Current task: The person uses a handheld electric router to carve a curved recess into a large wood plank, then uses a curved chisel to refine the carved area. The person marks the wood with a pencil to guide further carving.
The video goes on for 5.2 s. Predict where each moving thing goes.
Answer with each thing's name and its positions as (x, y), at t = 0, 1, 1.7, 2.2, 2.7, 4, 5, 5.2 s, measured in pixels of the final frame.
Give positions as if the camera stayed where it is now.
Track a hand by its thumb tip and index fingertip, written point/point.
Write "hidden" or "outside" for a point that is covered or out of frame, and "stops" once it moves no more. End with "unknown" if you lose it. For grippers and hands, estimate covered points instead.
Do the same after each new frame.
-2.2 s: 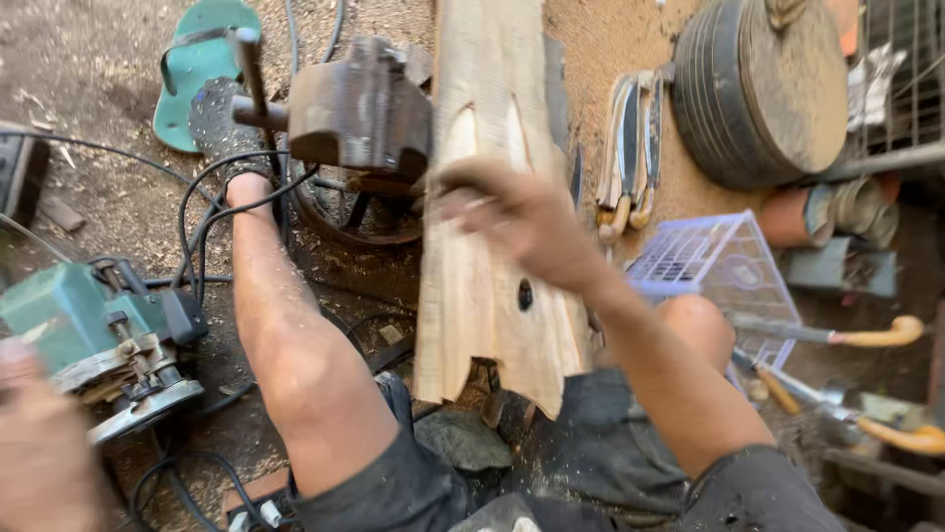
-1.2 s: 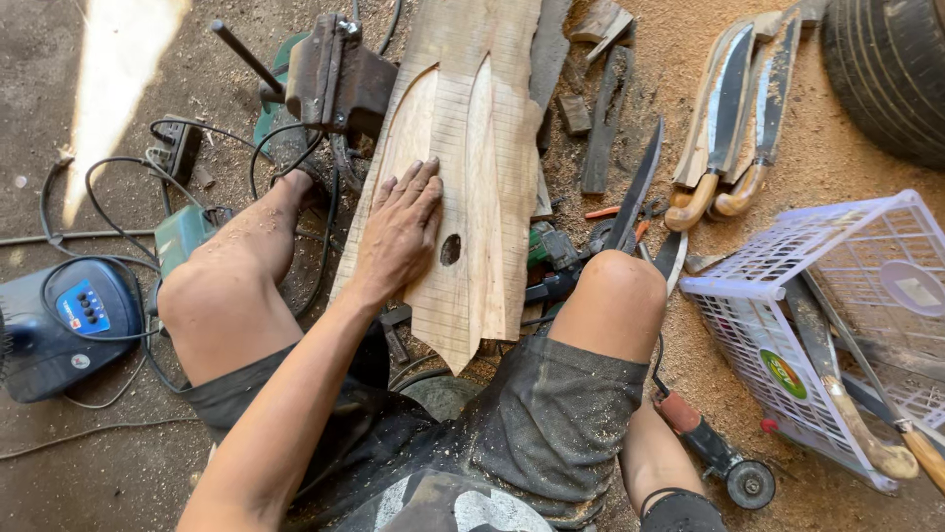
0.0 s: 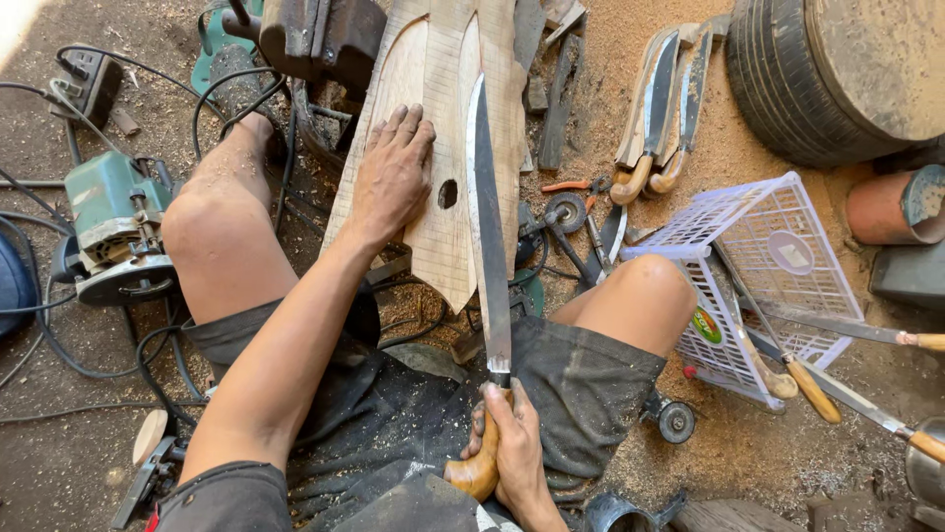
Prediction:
wood plank with carved recesses: (446, 103) (444, 102) (440, 103) (443, 105) (437, 101) (440, 123) (448, 87) (450, 82)
long machete with curved wooden handle: (492, 281) (483, 206) (478, 228) (477, 215) (474, 209) (489, 255) (589, 188) (595, 186)
left hand: (428, 145)/(430, 122) (453, 133)/(451, 105) (487, 127)/(476, 94) (488, 103)/(477, 65) (439, 133)/(424, 98) (454, 181)/(439, 139) (454, 194)/(443, 153) (366, 195)/(364, 177)
right hand: (491, 387)/(484, 393) (481, 279)/(473, 284) (475, 321)/(466, 330) (475, 283)/(471, 288) (519, 281)/(500, 291) (470, 365)/(479, 375) (558, 236)/(576, 229) (571, 222)/(605, 211)

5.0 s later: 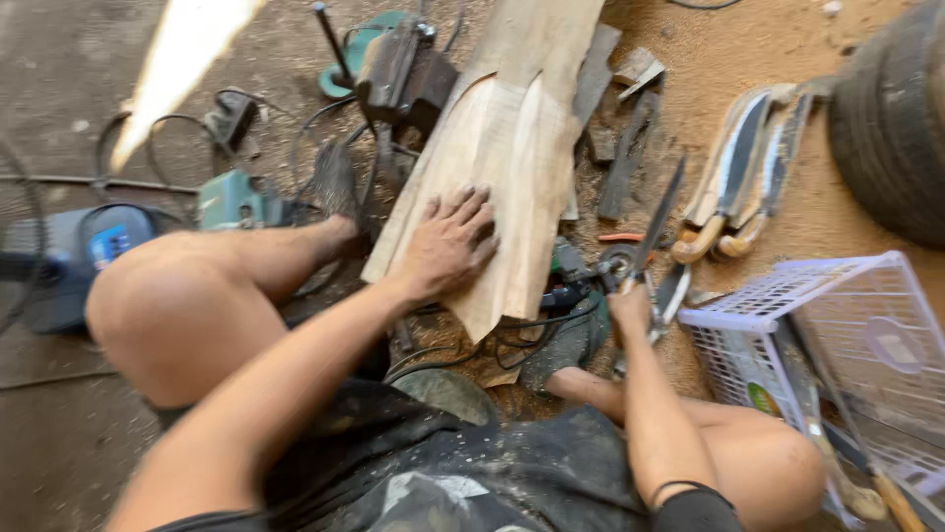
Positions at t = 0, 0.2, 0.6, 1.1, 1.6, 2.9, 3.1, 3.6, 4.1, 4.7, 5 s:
wood plank with carved recesses: (505, 140) (507, 136) (507, 115) (524, 124) (497, 133) (494, 150) (495, 144) (499, 147) (485, 226) stops
long machete with curved wooden handle: (648, 244) (651, 232) (553, 167) stops
green flip-flop: (362, 52) (362, 52) (362, 52) outside (356, 181) (354, 245) stops
short yellow pencil: hidden hidden hidden hidden hidden hidden hidden hidden (561, 184) (535, 168) (534, 168)
left hand: (496, 236)/(494, 198) (417, 228)/(421, 212) (323, 102)/(322, 96) (332, 61)/(317, 56) (376, 237)/(366, 236) (445, 201)/(427, 182) (445, 205)/(427, 184) (441, 166)/(424, 163) (420, 270)/(407, 262) (448, 211)/(435, 209) (449, 208)/(437, 206)
right hand: (607, 288)/(627, 283) (622, 276)/(661, 269) (533, 184)/(559, 157) (541, 217)/(558, 190) (531, 192)/(546, 176) (447, 360)/(449, 352) (453, 364)/(457, 357) (619, 238)/(617, 227) (555, 187)/(558, 177) (528, 170)/(536, 166) (529, 171)/(538, 168)

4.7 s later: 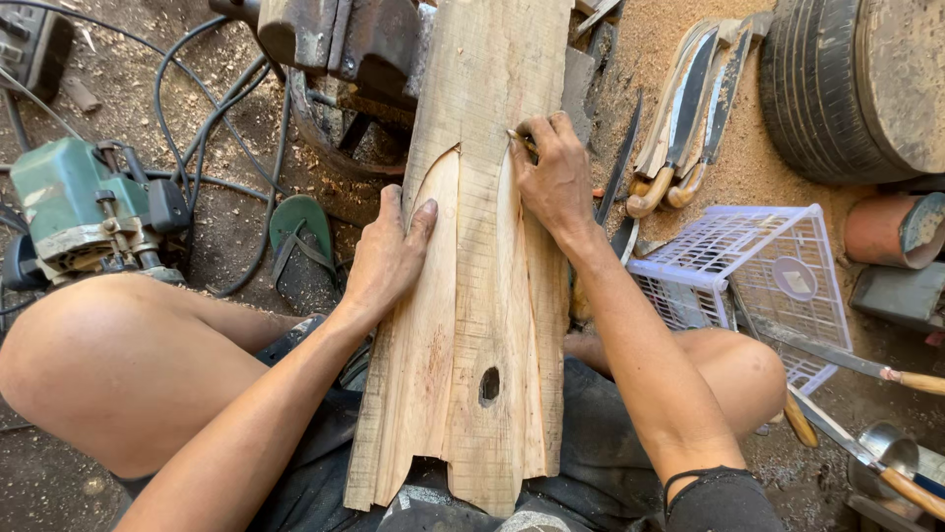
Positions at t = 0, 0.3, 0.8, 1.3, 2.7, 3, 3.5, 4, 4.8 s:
short yellow pencil: (521, 139) (521, 140) (523, 145) (522, 153) (507, 229) (506, 225) (505, 272) (507, 357) (507, 354)
left hand: (429, 205)/(402, 193) (432, 204)/(406, 191) (433, 205)/(405, 191) (434, 205)/(406, 190) (434, 199)/(401, 183) (435, 199)/(401, 181) (434, 200)/(399, 179) (436, 197)/(398, 173) (432, 194)/(398, 168)
right hand: (514, 142)/(522, 137) (514, 143)/(526, 140) (515, 144)/(525, 142) (514, 149)/(523, 151) (499, 227)/(509, 222) (499, 231)/(509, 228) (500, 276)/(507, 270) (507, 361)/(510, 348) (513, 367)/(515, 355)

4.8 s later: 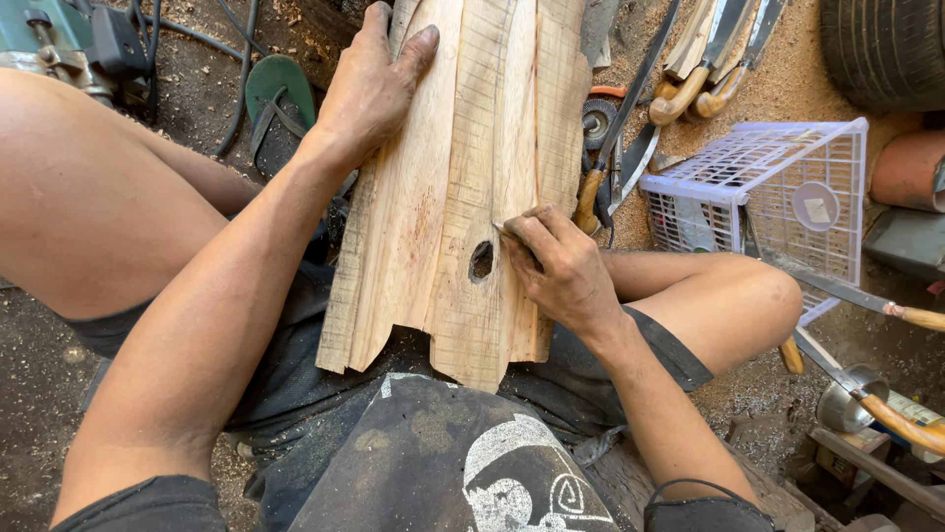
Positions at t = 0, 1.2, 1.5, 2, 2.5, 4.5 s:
wood plank with carved recesses: (475, 103) (470, 133) (471, 132) (468, 136) (465, 143) (462, 148)
short yellow pencil: (503, 231) (502, 296) (502, 300) (499, 340) (499, 360) (551, 379)
left hand: (431, 34)/(393, 6) (420, 48)/(422, 55) (409, 55)/(430, 55) (402, 60)/(417, 62) (396, 55)/(410, 61) (394, 45)/(404, 59)
right hand: (509, 246)/(513, 231) (506, 302)/(513, 292) (502, 311)/(509, 302) (503, 344)/(508, 333) (503, 378)/(510, 366) (527, 380)/(529, 384)

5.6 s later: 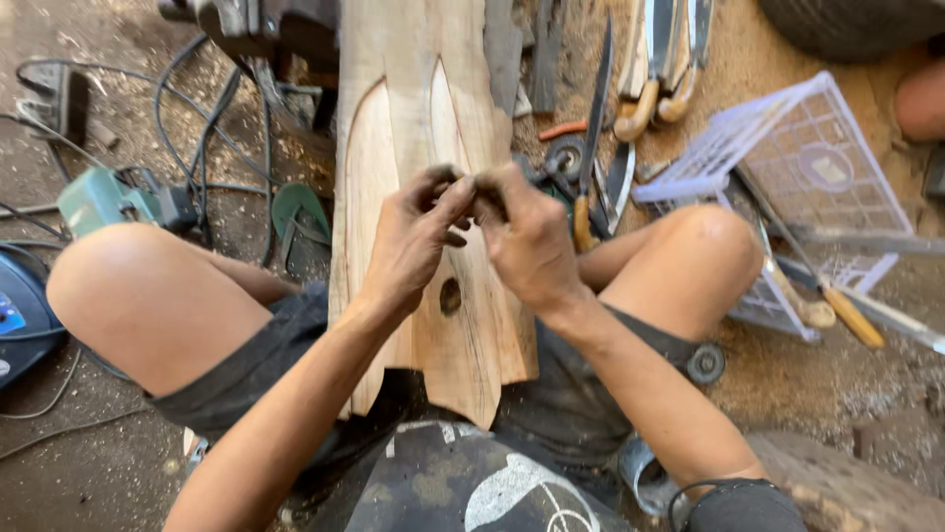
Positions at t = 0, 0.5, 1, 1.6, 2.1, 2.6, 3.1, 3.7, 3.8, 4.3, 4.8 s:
wood plank with carved recesses: (416, 155) (417, 154) (420, 157) (418, 160) (419, 163) (422, 161) (421, 162) (420, 161) (420, 162) (418, 167) (418, 176)
short yellow pencil: (472, 188) (430, 85) (439, 79) (441, 81) hidden hidden hidden hidden hidden hidden hidden
left hand: (470, 185)/(475, 180) (415, 79)/(422, 86) (424, 78)/(434, 81) (434, 80)/(444, 75) (435, 83)/(439, 87) (452, 127)/(447, 134) (452, 119)/(442, 129) (449, 169)/(460, 177) (448, 181)/(466, 187) (463, 244)/(480, 234) (475, 300)/(491, 295)
right hand: (475, 196)/(485, 184) (523, 156)/(531, 148) (504, 176)/(512, 165) (499, 183)/(510, 175) (498, 182)/(510, 171) stops

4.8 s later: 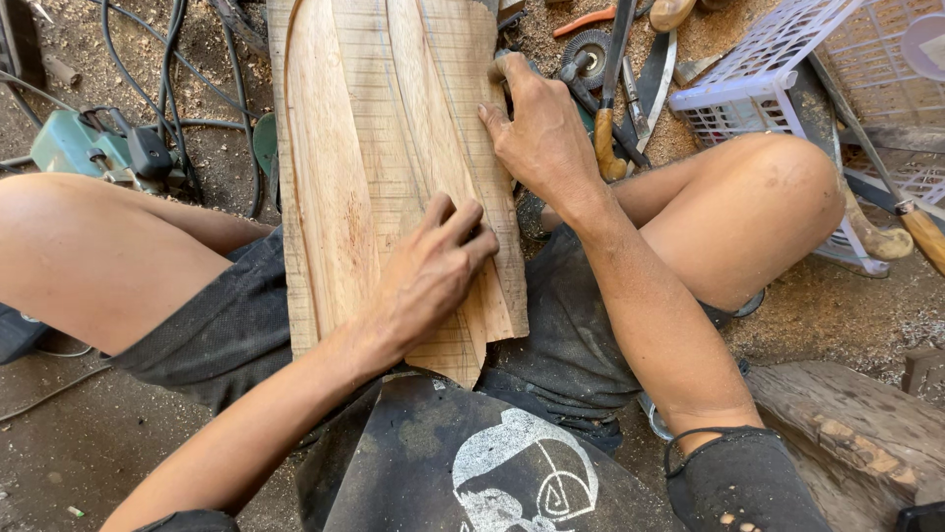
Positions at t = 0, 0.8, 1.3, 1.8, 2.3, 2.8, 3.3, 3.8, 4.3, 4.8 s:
wood plank with carved recesses: (381, 96) (387, 101) (387, 81) (374, 51) (405, 89) (423, 116) (417, 107) stops
short yellow pencil: hidden hidden hidden (458, 96) (562, 141) outside outside outside outside outside
left hand: (461, 242)/(480, 235) (500, 345)/(509, 319) (518, 406)/(545, 383) (436, 79)/(435, 67) (327, 56)/(312, 58) (349, 99)/(340, 100) (350, 100)/(344, 101) (353, 105)/(350, 110) stops
right hand: (481, 106)/(495, 76) (480, 106)/(494, 73) (488, 111)/(500, 66) (465, 117)/(461, 91) (556, 138)/(549, 146) outside outside outside outside outside/(472, 0)

